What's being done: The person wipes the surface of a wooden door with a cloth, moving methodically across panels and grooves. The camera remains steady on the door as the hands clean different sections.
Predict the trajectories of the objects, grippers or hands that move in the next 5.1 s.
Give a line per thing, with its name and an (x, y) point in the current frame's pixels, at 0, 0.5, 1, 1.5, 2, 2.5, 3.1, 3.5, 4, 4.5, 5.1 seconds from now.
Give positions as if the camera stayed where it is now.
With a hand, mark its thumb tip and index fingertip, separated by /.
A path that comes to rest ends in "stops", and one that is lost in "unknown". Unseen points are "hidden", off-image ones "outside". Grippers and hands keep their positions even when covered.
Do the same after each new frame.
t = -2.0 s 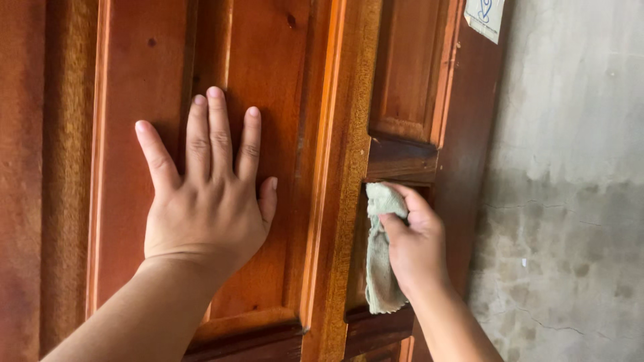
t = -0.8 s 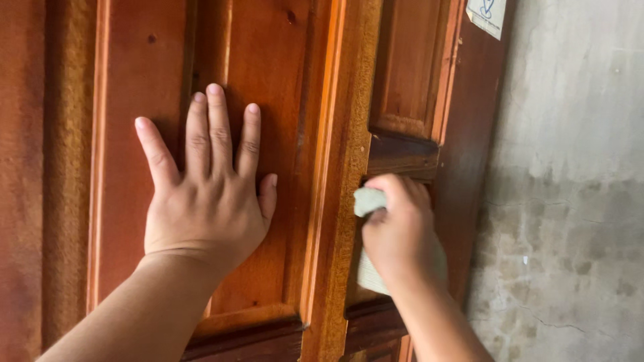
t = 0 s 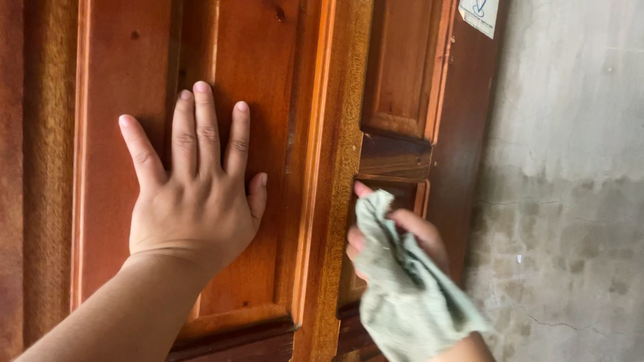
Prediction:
pale green cloth: (408, 282) (389, 206) (355, 220) (364, 240) (356, 256) (362, 248) (371, 237) (353, 245) (387, 246) (363, 253) (379, 228)
right hand: (393, 208)/(356, 192) (408, 184)/(425, 165) (360, 204)/(359, 181) (363, 189)/(365, 174) (356, 203)/(353, 184) (356, 214)/(356, 195) (377, 194)/(380, 192) (356, 201)/(362, 190) (401, 198)/(405, 189) (353, 220)/(354, 190) (398, 231)/(380, 189)

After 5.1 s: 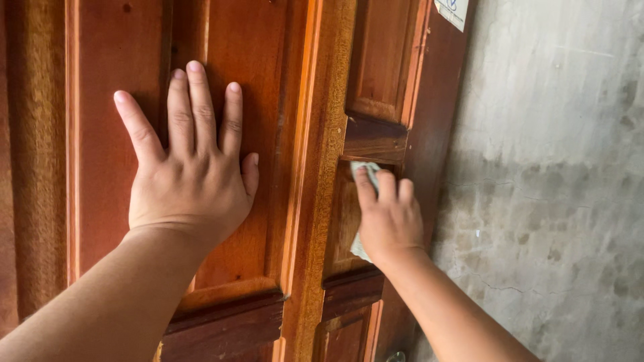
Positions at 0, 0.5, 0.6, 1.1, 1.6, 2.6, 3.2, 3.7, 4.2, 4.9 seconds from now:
pale green cloth: (362, 206) (342, 222) (362, 213) (346, 225) (343, 221) (369, 223) (340, 227) (342, 220) (341, 224) (351, 252)
right hand: (379, 209)/(363, 170) (351, 209)/(345, 170) (372, 209)/(357, 171) (360, 209)/(345, 170) (361, 210)/(344, 171) (372, 210)/(359, 172) (348, 207)/(341, 175) (351, 210)/(342, 175) (348, 215)/(339, 183) (353, 242)/(341, 218)

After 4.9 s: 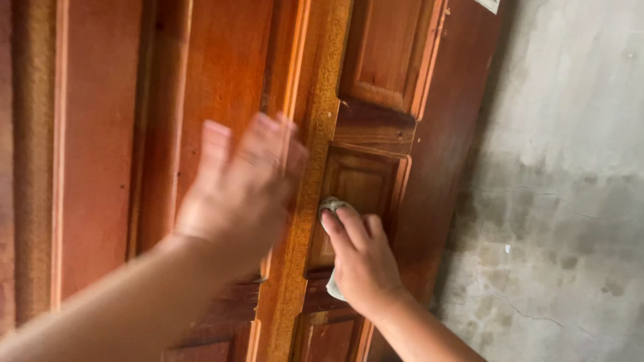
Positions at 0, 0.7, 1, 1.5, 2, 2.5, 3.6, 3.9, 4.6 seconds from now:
pale green cloth: (333, 246) (346, 215) (340, 247) (347, 249) (353, 237) (346, 212) (383, 293) (334, 225) (329, 286)
left hand: (269, 201)/(280, 149) (310, 238)/(312, 168) (313, 229)/(310, 165) (312, 227)/(311, 164) (314, 223)/(309, 163) (317, 219)/(310, 163) (303, 244)/(310, 176) (299, 240)/(309, 172) (301, 236)/(308, 170)
right hand: (339, 236)/(325, 209) (355, 214)/(340, 179) (347, 243)/(331, 215) (356, 246)/(337, 219) (364, 233)/(363, 194) (355, 208)/(339, 180) (389, 257)/(380, 239) (330, 205)/(333, 173) (326, 256)/(315, 235)

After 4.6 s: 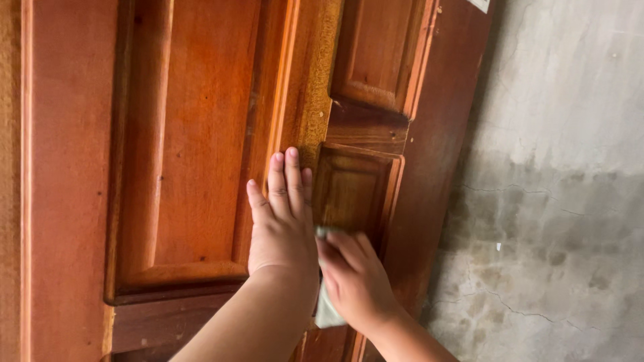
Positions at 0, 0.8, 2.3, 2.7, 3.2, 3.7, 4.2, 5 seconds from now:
pale green cloth: (327, 287) (339, 283) (310, 341) (365, 304) (362, 300) (362, 235) (369, 176) (355, 165)
left hand: (298, 236)/(305, 168) (303, 243)/(306, 175) (288, 254)/(305, 174) (292, 263)/(305, 181) (295, 259)/(307, 179) (298, 247)/(303, 176) (298, 249)/(303, 177) (347, 105)/(336, 43)
right hand: (324, 256)/(313, 235) (340, 257)/(328, 243) (317, 287)/(313, 274) (370, 283)/(359, 269) (363, 282)/(350, 270) (376, 207)/(357, 193) (378, 142)/(374, 129) (357, 106)/(355, 101)

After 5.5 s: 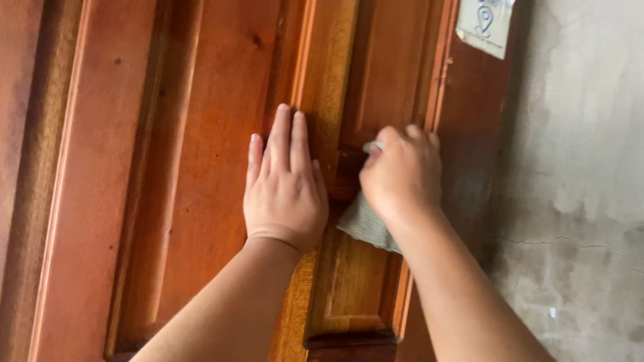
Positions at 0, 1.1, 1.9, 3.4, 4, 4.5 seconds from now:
pale green cloth: (366, 209) (402, 218) (415, 236) (418, 255) (436, 228) (434, 304)
left hand: (313, 165)/(292, 114) (310, 165)/(292, 115) (313, 167)/(293, 116) (351, 179)/(331, 125) (338, 177)/(333, 125) (337, 178)/(331, 125)
right hand: (374, 148)/(375, 148) (411, 184)/(404, 169) (433, 208)/(432, 190) (434, 226)/(428, 206) (454, 204)/(463, 187) (445, 279)/(447, 264)

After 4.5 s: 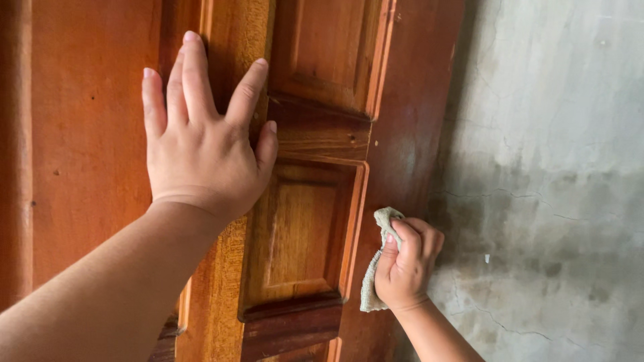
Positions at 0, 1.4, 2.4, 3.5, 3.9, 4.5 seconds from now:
pale green cloth: (379, 259) (402, 198) (390, 75) (346, 299) (389, 240) (370, 289)
right hand: (391, 234)/(393, 220) (416, 166)/(416, 154) (411, 41)/(416, 29) (336, 310)/(335, 300) (384, 221)/(376, 216) (376, 280)/(375, 265)

